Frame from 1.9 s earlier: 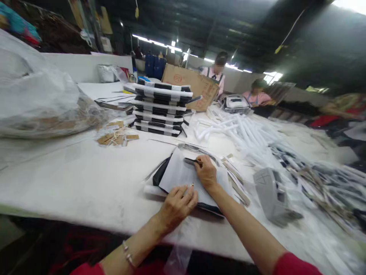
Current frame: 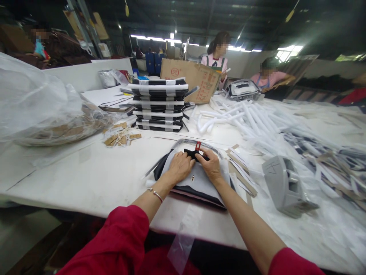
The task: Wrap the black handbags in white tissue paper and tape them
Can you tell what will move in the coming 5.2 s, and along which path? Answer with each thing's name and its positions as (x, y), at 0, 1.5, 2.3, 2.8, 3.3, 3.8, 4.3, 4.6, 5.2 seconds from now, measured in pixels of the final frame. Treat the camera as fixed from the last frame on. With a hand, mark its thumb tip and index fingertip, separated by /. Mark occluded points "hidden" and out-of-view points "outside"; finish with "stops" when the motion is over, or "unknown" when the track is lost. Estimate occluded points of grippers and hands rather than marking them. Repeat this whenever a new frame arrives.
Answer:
white tissue cover sheet: (193, 176) (194, 175) (194, 175) (194, 176) (193, 178) (192, 177) (189, 179) stops
left hand: (194, 160)/(189, 162) (193, 162)/(189, 162) (193, 160)/(188, 161) (190, 160)/(185, 158) (189, 161)/(184, 160) (184, 162)/(185, 163) (176, 161)/(183, 155) stops
right hand: (197, 154)/(198, 149) (200, 159)/(207, 165) (200, 158)/(207, 148) (200, 156)/(203, 159) (192, 163)/(189, 160) (194, 172)/(189, 171) (190, 181)/(186, 181) (189, 185)/(185, 189) (190, 181)/(188, 182)

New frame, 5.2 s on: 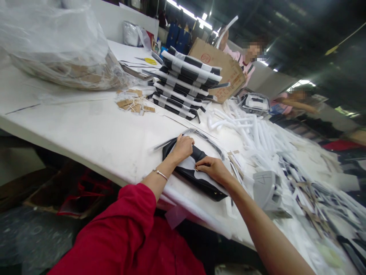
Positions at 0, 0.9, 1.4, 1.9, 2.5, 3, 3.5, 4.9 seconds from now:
black handbag with gold clasp: (196, 167) (198, 167) (198, 164) (199, 165) (203, 169) (203, 162) (200, 161) (200, 159)
white tissue cover sheet: (194, 166) (200, 164) (202, 161) (202, 161) (209, 157) (205, 159) (201, 158) (202, 158)
white foam tube: (199, 217) (199, 217) (199, 217) (199, 217) (191, 202) (205, 185) (208, 184) hidden
left hand: (189, 146)/(194, 145) (189, 145)/(192, 145) (189, 142)/(190, 144) (191, 141)/(191, 142) (209, 176)/(213, 163) (193, 169)/(207, 166) (193, 171)/(203, 168) (191, 172)/(201, 168)
right hand: (198, 167)/(195, 168) (219, 172)/(214, 167) (219, 161)/(216, 161) (225, 157)/(224, 159) (198, 208)/(193, 201) (211, 190)/(205, 185) (214, 192)/(211, 185) (201, 178)/(203, 166)

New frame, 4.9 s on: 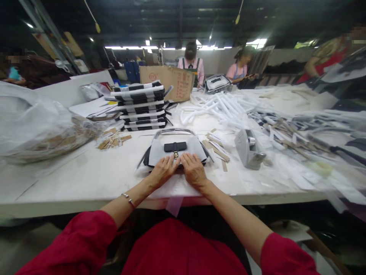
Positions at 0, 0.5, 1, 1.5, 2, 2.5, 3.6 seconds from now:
black handbag with gold clasp: (175, 153) (175, 149) (171, 151) (167, 149) (156, 130) (168, 149) (172, 150)
white tissue cover sheet: (176, 151) (174, 144) (171, 144) (167, 143) (167, 144) (168, 145) (172, 147)
white foam tube: hidden (175, 156) (174, 156) (172, 153) (164, 132) (176, 161) (180, 164)
left hand: (172, 167)/(180, 159) (168, 156)/(178, 149) (172, 157)/(174, 146) (165, 150)/(167, 145) (147, 141)/(143, 135) (162, 153)/(166, 149) (169, 157)/(173, 154)
right hand: (183, 166)/(180, 157) (184, 158)/(180, 146) (180, 151)/(178, 149) (175, 150)/(170, 146) (189, 164)/(194, 154) (185, 165)/(187, 160) (198, 168)/(192, 156)

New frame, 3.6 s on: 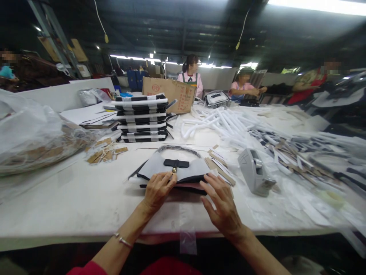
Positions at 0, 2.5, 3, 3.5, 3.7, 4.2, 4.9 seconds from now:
black handbag with gold clasp: (175, 170) hidden hidden (175, 177) (173, 178) (169, 177) (169, 177)
white tissue cover sheet: (175, 167) hidden hidden (175, 176) (173, 176) (169, 174) (167, 177)
white foam tube: (182, 186) hidden hidden (182, 195) (182, 196) (132, 193) (131, 193)
white rectangular foam pad: hidden hidden hidden (266, 174) (184, 169) (170, 180) (168, 162)
right hand: (206, 197)/(201, 184) outside unknown

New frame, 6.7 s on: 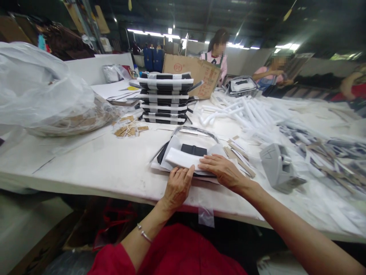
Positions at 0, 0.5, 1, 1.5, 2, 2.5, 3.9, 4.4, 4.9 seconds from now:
translucent wrapping strip: (206, 212) (206, 212) (206, 212) (206, 212) (206, 212) (206, 212) (206, 212) (205, 145) (205, 150)
left hand: (189, 178)/(194, 167) (190, 178)/(195, 167) (186, 175)/(190, 170) (195, 162)/(195, 156) (196, 164)/(195, 157) (196, 167)/(196, 155) (202, 177)/(203, 164) stops
right hand: (213, 169)/(198, 168) (200, 176)/(201, 171) (195, 178)/(189, 165) (199, 176)/(191, 168) (201, 178)/(195, 166) (201, 170)/(200, 164) (207, 165)/(204, 166) (200, 146)/(204, 142) unknown

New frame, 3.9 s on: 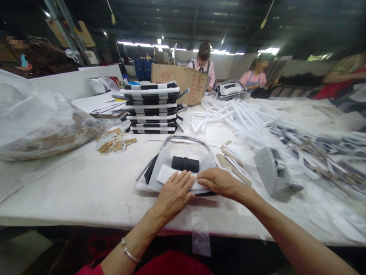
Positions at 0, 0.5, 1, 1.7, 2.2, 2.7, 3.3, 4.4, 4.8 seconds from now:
translucent wrapping strip: (201, 235) (197, 154) (197, 160) (196, 173) (197, 180) (197, 182) (197, 183) (198, 220) (198, 181)
left hand: (194, 193)/(195, 178) (196, 194)/(193, 176) (196, 194)/(194, 176) (193, 192)/(193, 176) (188, 191)/(197, 182) (194, 194)/(198, 186) (193, 193)/(198, 186) (192, 194)/(198, 186) (196, 196)/(195, 191)
right hand: (199, 180)/(196, 180) (193, 155)/(197, 151) unknown

